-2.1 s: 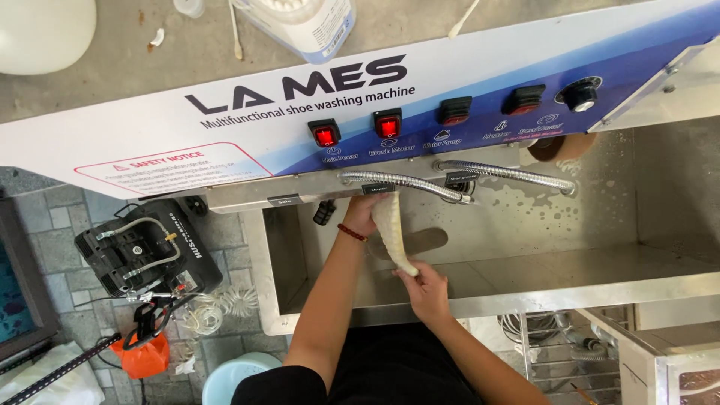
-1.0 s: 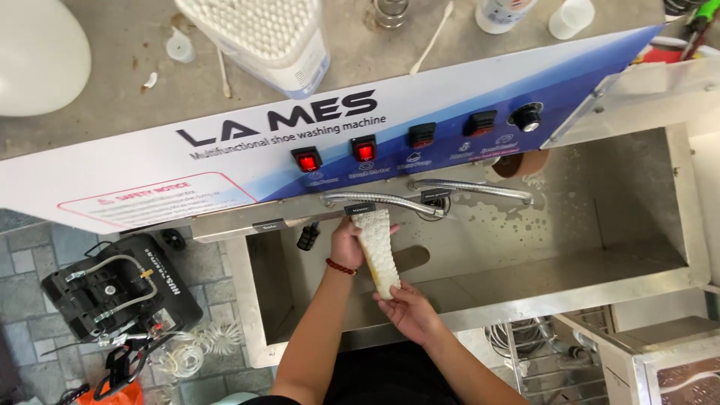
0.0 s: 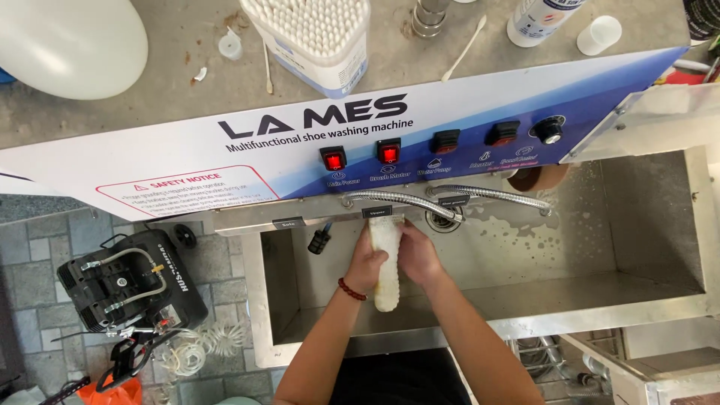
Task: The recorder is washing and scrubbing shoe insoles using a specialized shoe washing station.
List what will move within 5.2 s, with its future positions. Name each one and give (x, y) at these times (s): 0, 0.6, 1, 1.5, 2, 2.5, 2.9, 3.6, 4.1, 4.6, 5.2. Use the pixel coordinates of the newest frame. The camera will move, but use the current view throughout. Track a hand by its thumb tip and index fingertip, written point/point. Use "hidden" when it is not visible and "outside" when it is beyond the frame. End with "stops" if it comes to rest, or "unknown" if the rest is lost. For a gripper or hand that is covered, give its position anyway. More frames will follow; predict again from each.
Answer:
grey insole with white textured underside: (386, 256) (377, 266) (385, 253) (381, 250) (380, 258) (378, 238) (381, 245) (370, 224) (384, 241) (399, 260) (420, 292)
left hand: (384, 254)/(387, 215) (375, 259)/(369, 215) (379, 225)/(376, 205) (369, 221)/(370, 209) (376, 235)/(374, 217) (371, 218)/(371, 206) (370, 219)/(372, 205) (352, 204)/(361, 202) (355, 211)/(359, 203) (381, 219)/(387, 209) (379, 249)/(386, 245)
right hand: (402, 227)/(395, 212) (387, 224)/(382, 217) (386, 221)/(387, 209) (388, 225)/(386, 216) (387, 244)/(387, 228) (385, 259)/(386, 242) (379, 267)/(395, 242) (371, 207)/(369, 217) (378, 212)/(375, 221) (412, 304)/(417, 319) (447, 323)/(439, 317)

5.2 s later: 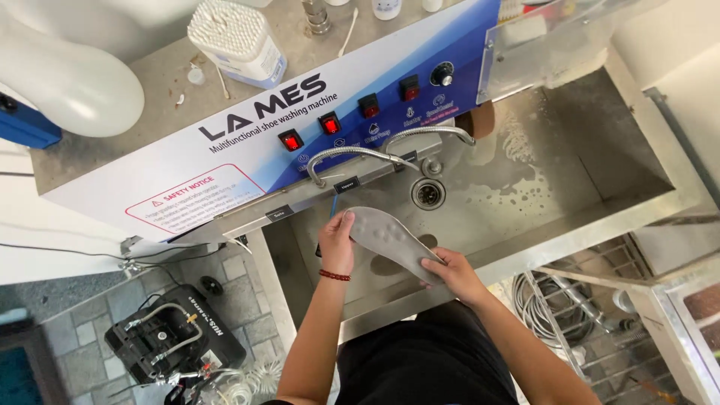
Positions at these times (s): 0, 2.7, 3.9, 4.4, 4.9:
grey insole with white textured underside: (399, 259) (399, 259) (380, 247) (354, 219) (341, 219)
right hand: (422, 261)/(417, 260) (687, 348)/(695, 345) (394, 246)/(387, 230) (342, 220)/(342, 216) (317, 210)/(319, 210)

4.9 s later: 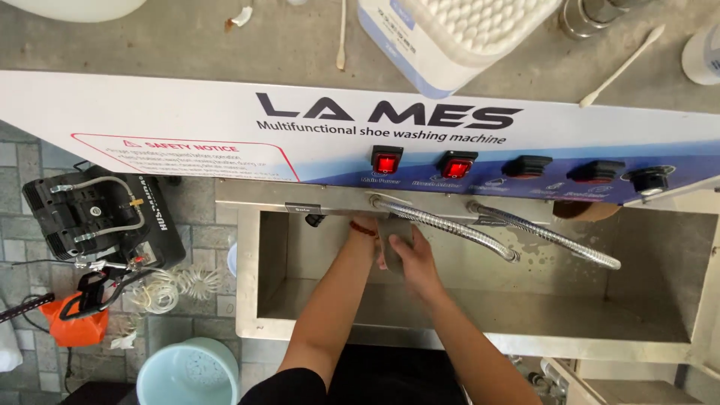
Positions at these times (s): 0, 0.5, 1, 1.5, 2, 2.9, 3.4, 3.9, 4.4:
grey insole with white textured underside: (395, 239) (395, 244) (399, 245) (391, 221) (386, 218) (384, 222) (383, 223) hidden hidden
left hand: (362, 204)/(376, 192) (355, 199)/(385, 201) (392, 226)/(401, 206) (386, 218)/(383, 193) (376, 216)/(371, 192) (351, 184)/(366, 175) (375, 214)/(368, 200) (370, 184)/(372, 171) (367, 189)/(368, 179)
right hand: (391, 244)/(389, 238) (393, 260)/(389, 255) (402, 271)/(396, 266) (395, 238)/(388, 227) (388, 226)/(382, 218) (410, 190)/(401, 187) (404, 223)/(398, 211) (411, 172)/(393, 170) (416, 187)/(391, 178)

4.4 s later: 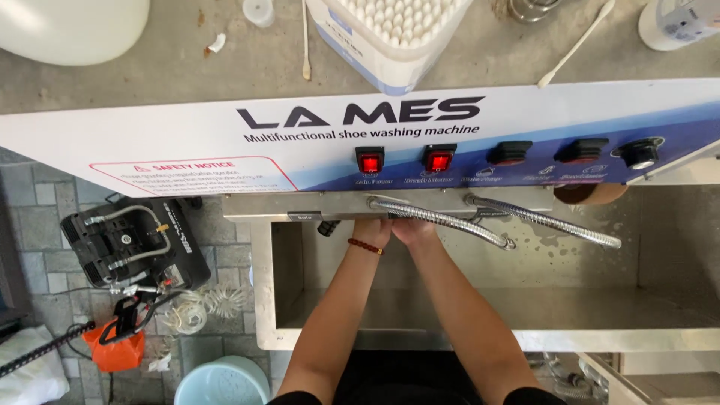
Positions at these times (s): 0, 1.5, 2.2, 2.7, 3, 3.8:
grey insole with white textured underside: hidden (392, 234) (397, 239) (398, 244) (397, 239) (398, 265)
left hand: (374, 196)/(375, 187) (383, 271)/(386, 253) (391, 286)/(395, 266) (392, 274)/(394, 259) (376, 261)/(383, 257) (381, 199)/(384, 191)
right hand: (423, 190)/(397, 184) (423, 200)/(401, 189) (427, 199)/(403, 192) (428, 201)/(409, 190) (432, 198)/(410, 187) (401, 239)/(394, 219)

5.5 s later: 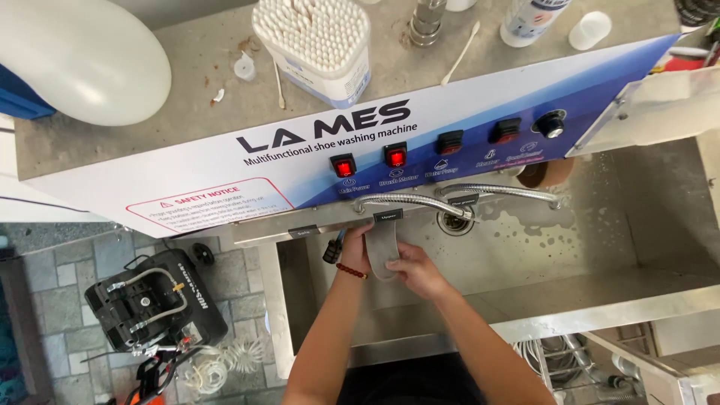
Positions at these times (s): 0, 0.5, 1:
grey insole with white textured underside: (381, 243) (397, 259) (399, 251)
left hand: (364, 218)/(372, 212) (385, 217)/(399, 216) (359, 214)/(370, 202)
right hand: (389, 262)/(378, 246) (404, 293)/(413, 276) (403, 269)/(403, 267)

